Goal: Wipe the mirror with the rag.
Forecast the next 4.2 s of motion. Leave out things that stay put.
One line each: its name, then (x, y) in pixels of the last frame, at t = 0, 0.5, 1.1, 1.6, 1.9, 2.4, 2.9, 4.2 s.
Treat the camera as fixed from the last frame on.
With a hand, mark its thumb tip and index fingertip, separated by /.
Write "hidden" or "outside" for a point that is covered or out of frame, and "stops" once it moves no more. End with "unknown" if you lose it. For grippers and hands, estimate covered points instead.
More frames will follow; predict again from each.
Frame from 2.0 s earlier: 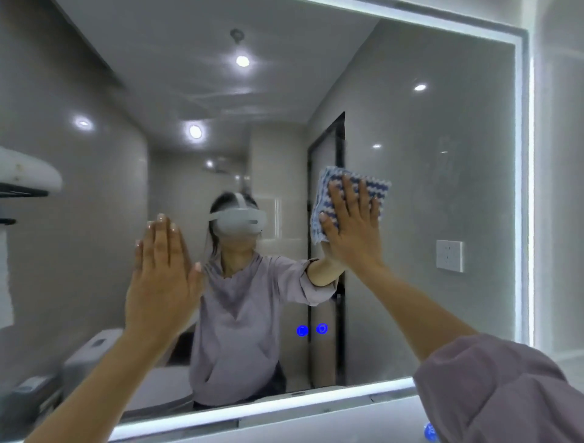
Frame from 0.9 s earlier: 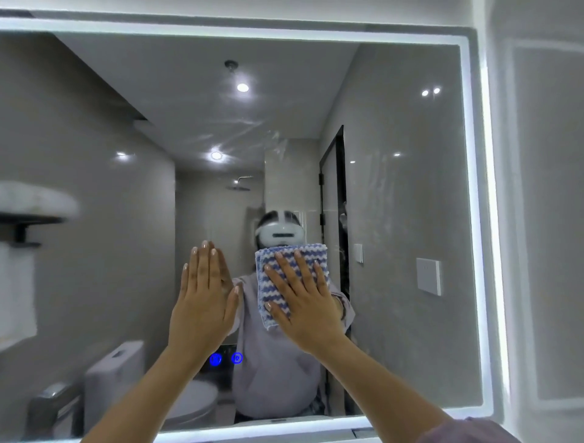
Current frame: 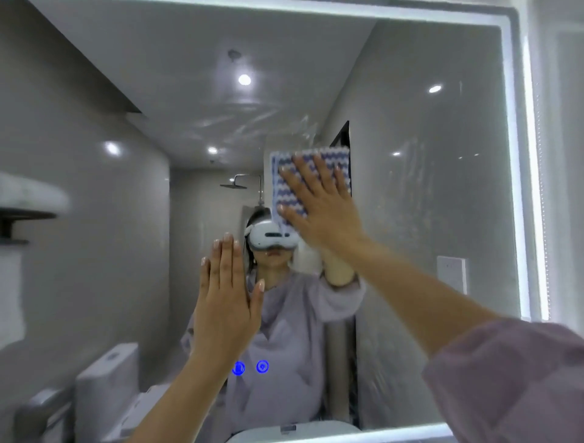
blue and white zigzag rag: (311, 187) (311, 120) (235, 150) (356, 124) (357, 137) (287, 243) (297, 191) (343, 225)
right hand: (282, 206)/(292, 162) (278, 132)/(291, 91) (209, 175)/(207, 130) (326, 133)/(339, 96) (323, 144)/(340, 108) (259, 269)/(262, 227) (268, 211)/(276, 168) (318, 242)/(323, 205)

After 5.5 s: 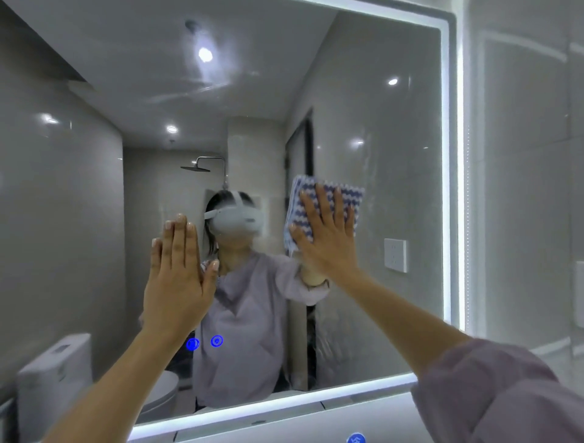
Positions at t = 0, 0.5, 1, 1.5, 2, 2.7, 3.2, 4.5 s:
blue and white zigzag rag: (323, 217) (330, 142) (372, 145) (414, 161) (312, 189) (384, 186) (412, 187) (383, 206)
left hand: (214, 261)/(184, 225) (212, 259)/(185, 223) (211, 260)/(185, 223) (213, 258)/(185, 222) (213, 259)/(184, 223) (284, 258)/(261, 218) (283, 265)/(263, 226) (288, 264)/(260, 225)
right hand: (295, 226)/(310, 191) (309, 145)/(314, 116) (352, 147)/(358, 117) (395, 159)/(410, 135) (285, 204)/(289, 170) (359, 198)/(365, 162) (389, 195)/(401, 162) (351, 217)/(368, 182)

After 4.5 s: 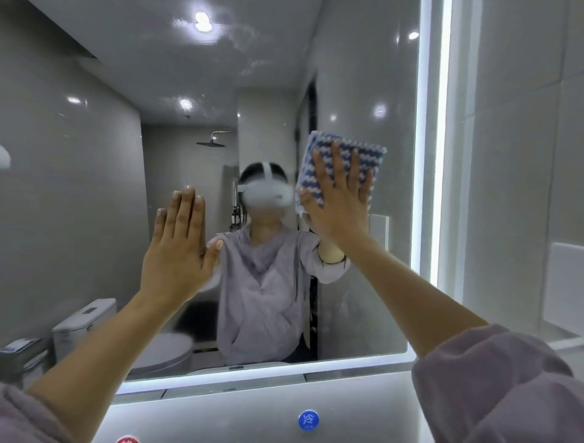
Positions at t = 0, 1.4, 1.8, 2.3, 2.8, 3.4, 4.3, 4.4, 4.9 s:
blue and white zigzag rag: (339, 177) (405, 189) (365, 196) (264, 208) (326, 211) (399, 216) (279, 248) (269, 252) (269, 252)
right hand: (301, 190)/(322, 150) (375, 198)/(392, 164) (331, 206)/(355, 169) (243, 226)/(238, 192) (309, 223)/(307, 191) (376, 220)/(391, 193) (251, 260)/(263, 223) (241, 265)/(253, 229) (246, 271)/(249, 235)

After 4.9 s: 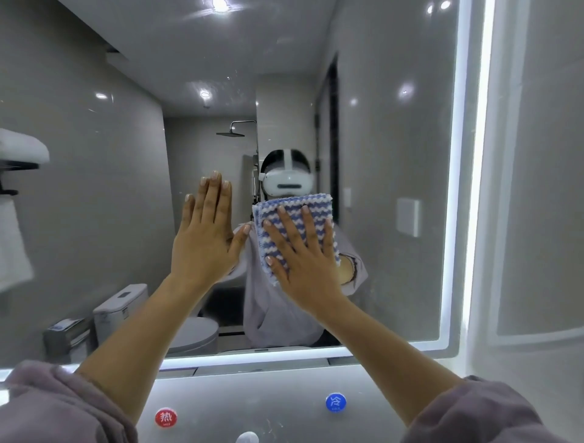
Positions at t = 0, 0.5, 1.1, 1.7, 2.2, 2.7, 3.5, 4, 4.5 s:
blue and white zigzag rag: (296, 237) (409, 220) (353, 254) (296, 281) (411, 277) (390, 295) (294, 318) (428, 308) (421, 314)
right hand: (273, 255)/(275, 220) (381, 231)/(394, 198) (326, 261)/(344, 226) (272, 300)/(278, 266) (384, 292)/(401, 257) (361, 304)/(386, 271) (269, 338)/(275, 303) (404, 322)/(414, 286) (391, 321)/(415, 292)

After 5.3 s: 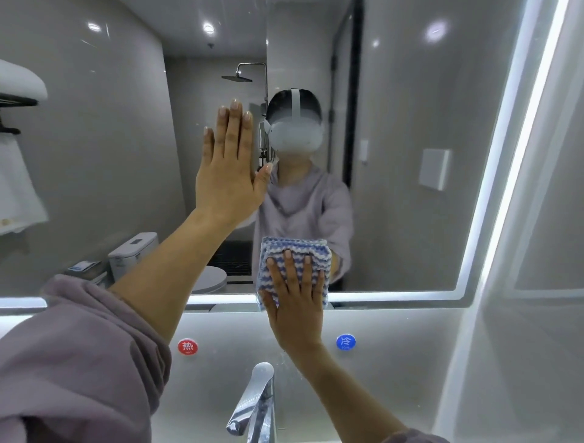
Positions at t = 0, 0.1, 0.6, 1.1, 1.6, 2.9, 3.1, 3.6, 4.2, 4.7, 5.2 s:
blue and white zigzag rag: (294, 273) (297, 274) (408, 271) (462, 273) (479, 170) (494, 76) (463, 71) (308, 61) (392, 6) (446, 6) (248, 13)
right hand: (267, 288)/(280, 253) (271, 289)/(281, 254) (385, 291)/(390, 257) (433, 281)/(450, 248) (449, 179)/(477, 146) (453, 84)/(487, 45) (420, 80)/(455, 35) (269, 91)/(279, 36) (351, 34)/outside (397, 13)/outside (214, 47)/outside

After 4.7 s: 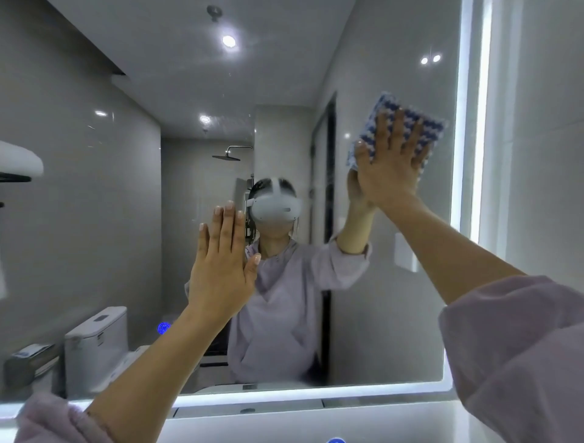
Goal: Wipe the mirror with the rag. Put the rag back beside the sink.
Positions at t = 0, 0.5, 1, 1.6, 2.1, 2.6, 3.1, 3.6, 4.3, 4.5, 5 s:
blue and white zigzag rag: (397, 140) (244, 138) (274, 133) (374, 143) (326, 262) (326, 262) (330, 269) outside outside outside outside
left hand: (255, 251)/(234, 212) (254, 251)/(234, 212) (255, 253)/(235, 212) (256, 254)/(236, 214) (258, 255)/(235, 212) (258, 255)/(236, 211) (261, 320)/(237, 265) outside outside outside outside
right hand: (361, 142)/(386, 113) (214, 161)/(216, 117) (248, 157)/(254, 113) (338, 154)/(358, 119) (292, 283)/(307, 243) (296, 277)/(309, 243) (317, 279)/(316, 248) outside outside outside outside

